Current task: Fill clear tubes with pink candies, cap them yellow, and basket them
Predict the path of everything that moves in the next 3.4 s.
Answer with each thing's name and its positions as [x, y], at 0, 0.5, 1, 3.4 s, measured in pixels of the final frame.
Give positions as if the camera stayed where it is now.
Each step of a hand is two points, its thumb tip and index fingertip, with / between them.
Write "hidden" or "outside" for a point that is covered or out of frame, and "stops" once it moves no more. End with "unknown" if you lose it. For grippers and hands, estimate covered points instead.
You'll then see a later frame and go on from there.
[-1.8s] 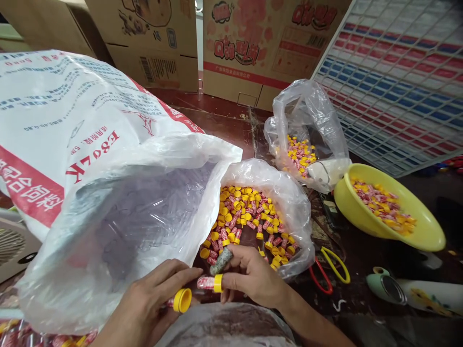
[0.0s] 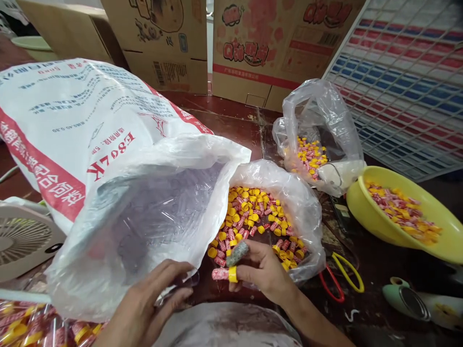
pink candy with yellow cap: [225, 275] [214, 284] [129, 269] hidden
clear plastic tube: [185, 281] [205, 287] hidden hidden
left hand: [188, 285]/[192, 273] [217, 294]/[224, 287] [120, 260]/[144, 244] [144, 248]/[169, 236]
right hand: [228, 271]/[231, 266] [209, 287]/[222, 281] [247, 244]/[246, 240] [249, 242]/[245, 246]

